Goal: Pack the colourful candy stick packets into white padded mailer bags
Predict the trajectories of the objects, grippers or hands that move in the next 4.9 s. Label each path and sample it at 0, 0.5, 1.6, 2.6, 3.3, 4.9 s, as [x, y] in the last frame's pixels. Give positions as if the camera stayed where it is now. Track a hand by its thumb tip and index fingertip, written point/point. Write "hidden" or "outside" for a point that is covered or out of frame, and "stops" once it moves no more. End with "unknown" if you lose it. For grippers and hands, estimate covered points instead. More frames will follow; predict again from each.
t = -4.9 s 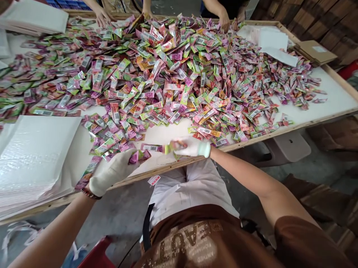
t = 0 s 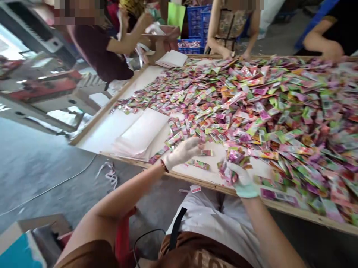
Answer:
white padded mailer bag: [143, 130] [145, 122] [211, 144] [214, 138] [222, 137] [221, 180]
left hand: [196, 146]/[199, 142] [144, 140]/[145, 141] [227, 162]/[227, 166] [232, 158]/[232, 156] [243, 133]/[241, 136] [216, 208]/[209, 218]

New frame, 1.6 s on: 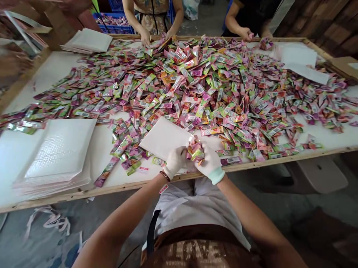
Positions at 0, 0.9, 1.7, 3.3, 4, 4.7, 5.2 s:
white padded mailer bag: [166, 140] [167, 132] [169, 131] [181, 176] [177, 179] [173, 170] [168, 177]
white adhesive backing strip: hidden hidden hidden [190, 208] [246, 220] hidden hidden
left hand: [186, 152]/[188, 155] [189, 147]/[189, 145] [184, 122]/[185, 125] [182, 204]/[178, 217] [155, 205]/[153, 215] [156, 193]/[154, 201] [150, 190]/[151, 186]
right hand: [196, 158]/[198, 145] [187, 156]/[187, 145] [207, 128]/[207, 132] unknown

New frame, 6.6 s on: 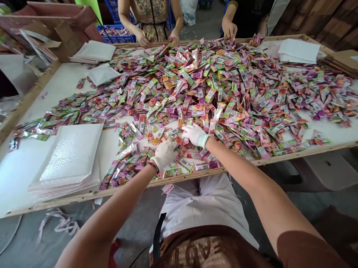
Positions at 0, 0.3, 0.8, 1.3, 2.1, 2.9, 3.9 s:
bunch of colourful candy stick packets: hidden hidden hidden hidden [181, 134] [184, 137] [174, 146]
left hand: [181, 145]/[178, 140] [164, 140]/[164, 137] [160, 137]/[158, 138] [179, 132]/[178, 129] [171, 134]/[177, 130] [172, 139]/[177, 129] [168, 148]/[169, 145]
right hand: [189, 137]/[182, 138] [201, 119]/[196, 120] [196, 137]/[196, 139] [186, 128]/[194, 123] [191, 127]/[191, 125] [200, 125]/[202, 126] unknown

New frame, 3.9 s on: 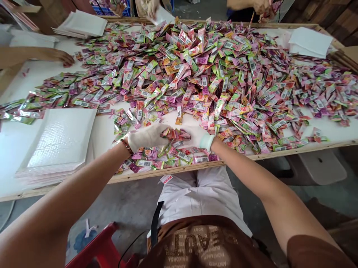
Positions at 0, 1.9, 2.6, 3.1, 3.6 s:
bunch of colourful candy stick packets: [175, 136] [137, 149] [101, 152] [105, 148] hidden
left hand: [168, 138]/[169, 135] [137, 147]/[133, 137] [115, 144]/[114, 140] [117, 140]/[114, 136] unknown

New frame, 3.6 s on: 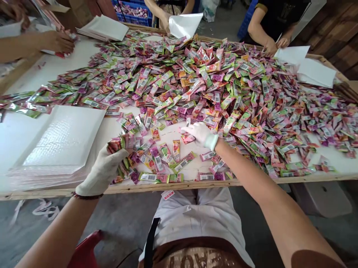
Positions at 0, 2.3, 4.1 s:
white padded mailer bag: [66, 136] [95, 132] [167, 142]

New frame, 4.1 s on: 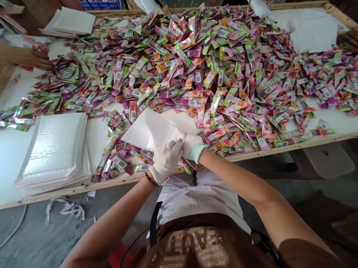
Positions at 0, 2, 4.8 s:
white padded mailer bag: [152, 132] [165, 76] [177, 156]
left hand: [180, 147]/[181, 144] [138, 18]/[134, 38] [175, 196]/[177, 209]
right hand: [177, 151]/[180, 143] [177, 24]/[182, 42] [161, 178]/[163, 169]

